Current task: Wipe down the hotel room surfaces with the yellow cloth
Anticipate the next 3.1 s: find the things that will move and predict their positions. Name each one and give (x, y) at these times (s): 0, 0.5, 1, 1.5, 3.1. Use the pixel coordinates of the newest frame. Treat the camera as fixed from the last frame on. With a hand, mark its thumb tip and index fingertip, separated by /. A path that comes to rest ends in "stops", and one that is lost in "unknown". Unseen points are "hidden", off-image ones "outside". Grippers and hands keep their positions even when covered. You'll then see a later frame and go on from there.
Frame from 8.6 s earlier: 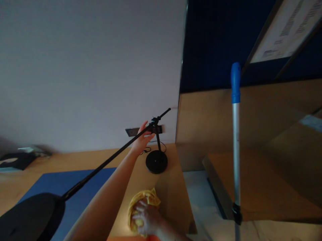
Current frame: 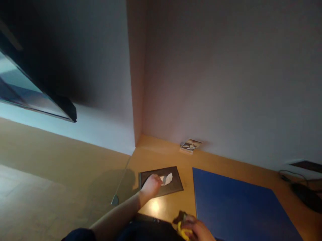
yellow cloth: hidden (150, 194) (203, 187) stops
black tissue box: (161, 182) (162, 182) (161, 183) (163, 182) (152, 142)
left hand: (159, 185)/(161, 186) (162, 175)/(159, 176) (159, 179)/(157, 178) (156, 177)/(153, 181) (143, 143)/(149, 134)

